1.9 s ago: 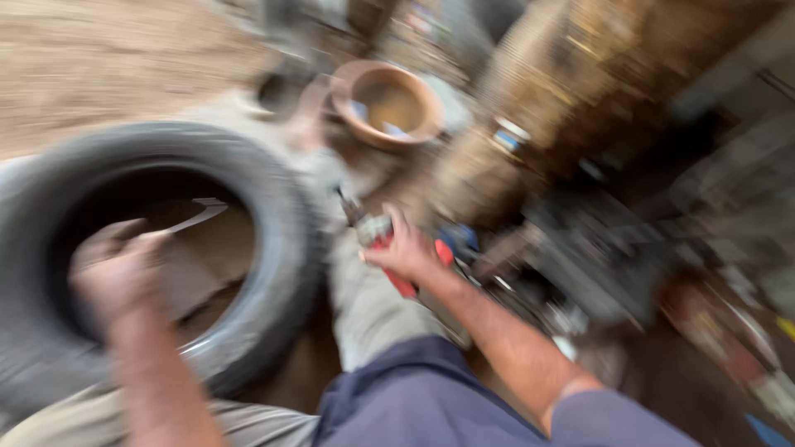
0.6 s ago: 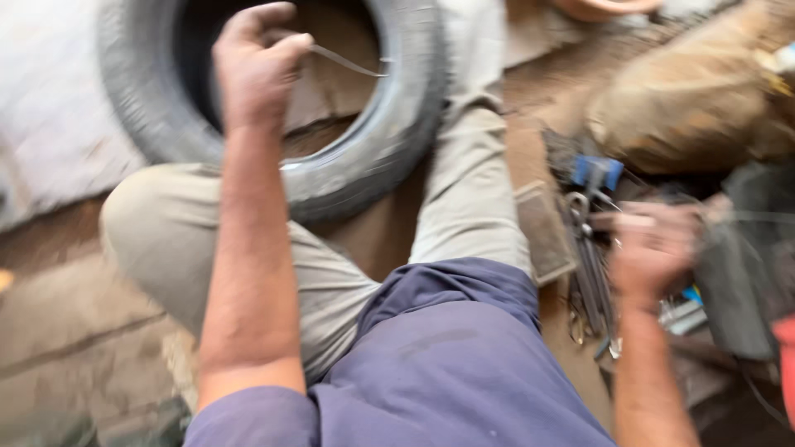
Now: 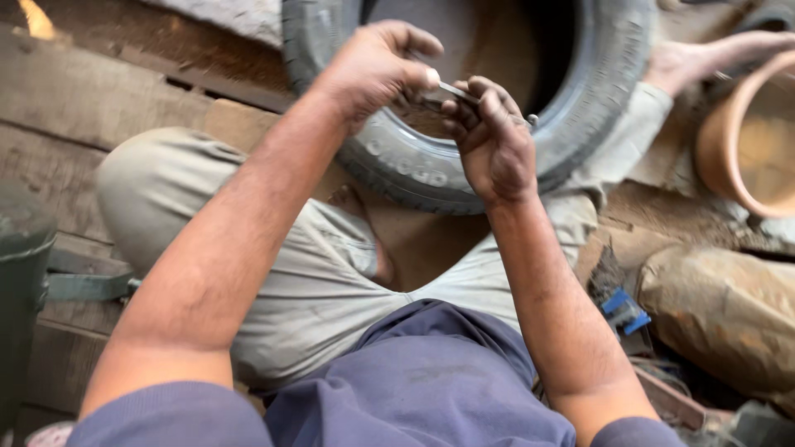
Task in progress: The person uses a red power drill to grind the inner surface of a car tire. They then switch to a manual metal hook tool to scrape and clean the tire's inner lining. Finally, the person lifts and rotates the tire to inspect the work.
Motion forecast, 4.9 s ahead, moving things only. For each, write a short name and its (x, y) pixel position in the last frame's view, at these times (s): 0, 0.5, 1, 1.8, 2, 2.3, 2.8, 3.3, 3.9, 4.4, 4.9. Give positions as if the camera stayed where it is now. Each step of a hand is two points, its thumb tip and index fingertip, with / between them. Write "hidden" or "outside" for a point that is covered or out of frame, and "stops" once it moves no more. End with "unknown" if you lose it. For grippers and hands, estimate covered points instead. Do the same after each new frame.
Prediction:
metal hook tool: (478, 102) (470, 103) (470, 101) (444, 114) stops
left hand: (432, 81)/(436, 52) (429, 113)/(432, 94) (374, 83)/(376, 66) (363, 86)/(311, 13) (347, 75)/(304, 7) (351, 82)/(311, 18) stops
right hand: (496, 97)/(478, 85) (451, 109)/(441, 109) (443, 106)/(437, 104) (413, 133)/(415, 131) (412, 130)/(414, 132) (417, 129)/(417, 132) (414, 129)/(415, 131) (415, 129)/(416, 131) (417, 129)/(417, 131) (420, 131)/(420, 132) (423, 132)/(423, 135)

